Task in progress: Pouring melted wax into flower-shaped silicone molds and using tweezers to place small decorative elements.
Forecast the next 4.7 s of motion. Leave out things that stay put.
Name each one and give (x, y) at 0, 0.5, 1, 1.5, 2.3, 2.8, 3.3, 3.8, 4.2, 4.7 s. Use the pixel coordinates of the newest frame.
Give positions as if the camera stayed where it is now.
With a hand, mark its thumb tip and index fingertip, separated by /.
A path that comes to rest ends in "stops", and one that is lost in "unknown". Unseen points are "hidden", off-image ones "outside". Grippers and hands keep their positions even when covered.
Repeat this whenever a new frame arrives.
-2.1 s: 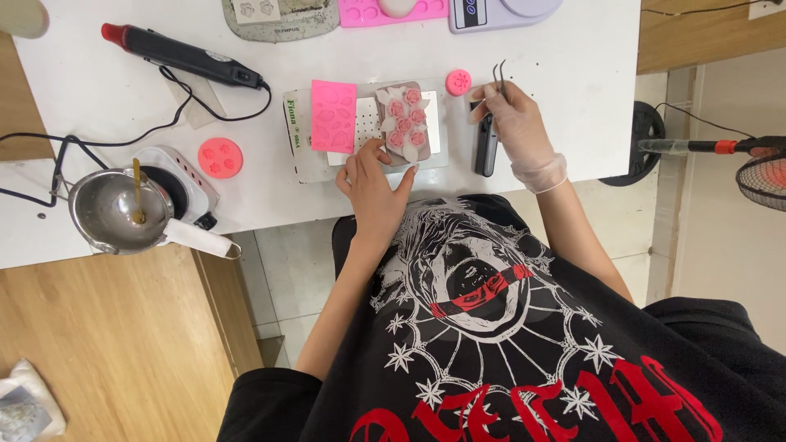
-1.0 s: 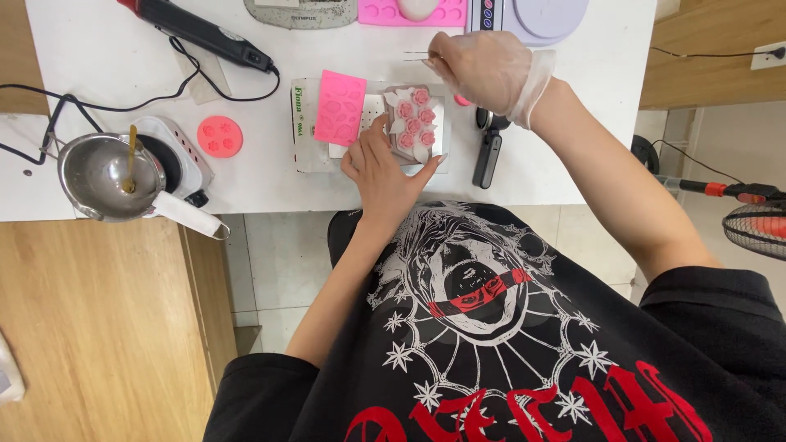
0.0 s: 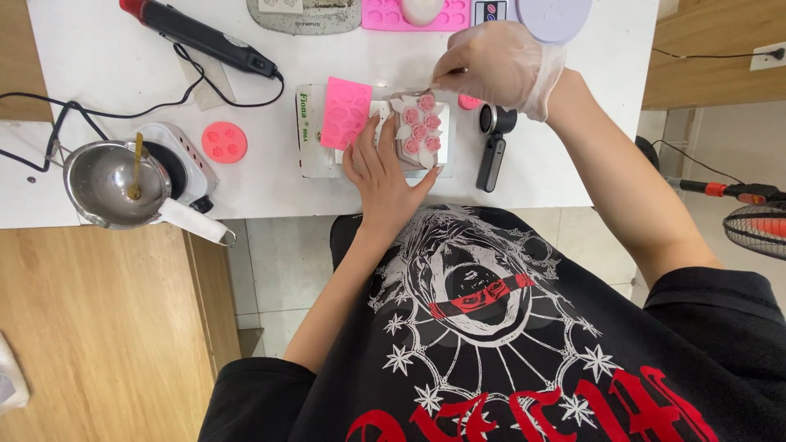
curved metal tweezers: (430, 88) (428, 89) (429, 91) (430, 88) (432, 89) (430, 88) (429, 87) (429, 87) (438, 88) (460, 91)
left hand: (438, 167)/(389, 122) (432, 163)/(383, 119) (443, 149)/(385, 108) (431, 151)/(380, 108) (432, 150)/(382, 108) (433, 150)/(384, 109) (433, 150)/(383, 108) (433, 149)/(383, 108) (434, 166)/(382, 122) (426, 176)/(388, 134)
right hand: (447, 85)/(443, 76) (440, 84)/(438, 79) (437, 89)/(435, 80) (435, 87)/(436, 77) (436, 90)/(436, 82) (434, 93)/(430, 81) (430, 87)/(431, 78) (436, 93)/(434, 84) (448, 86)/(448, 76) (476, 97)/(472, 116)

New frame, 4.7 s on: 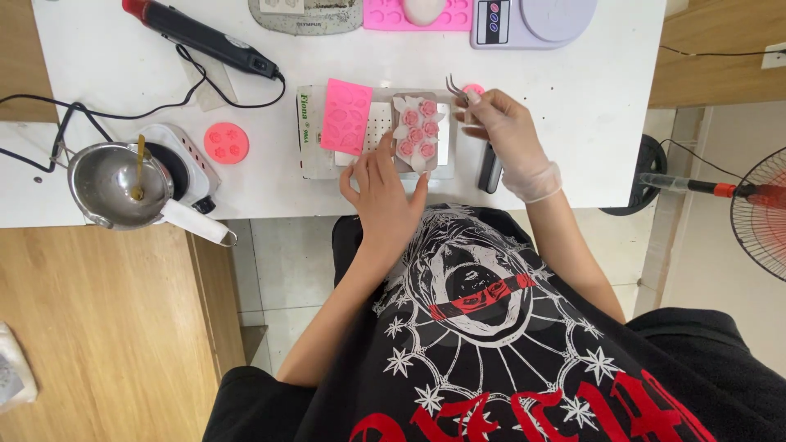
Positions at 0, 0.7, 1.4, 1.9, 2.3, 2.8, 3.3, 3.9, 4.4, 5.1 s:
curved metal tweezers: (458, 91) (458, 75) (455, 100) (441, 128) (437, 122) (438, 119) stops
candle block with pink roses and white leaves: (418, 131) (427, 123) (439, 88) stops
left hand: (424, 177)/(385, 135) (435, 190)/(404, 140) (434, 190)/(432, 143) (409, 137)/(387, 77) (407, 132)/(386, 74) stops
right hand: (474, 97)/(470, 116) (472, 81)/(465, 109) (460, 106)/(456, 105) (441, 130)/(438, 135) (439, 125)/(434, 130) (441, 122)/(439, 127) stops

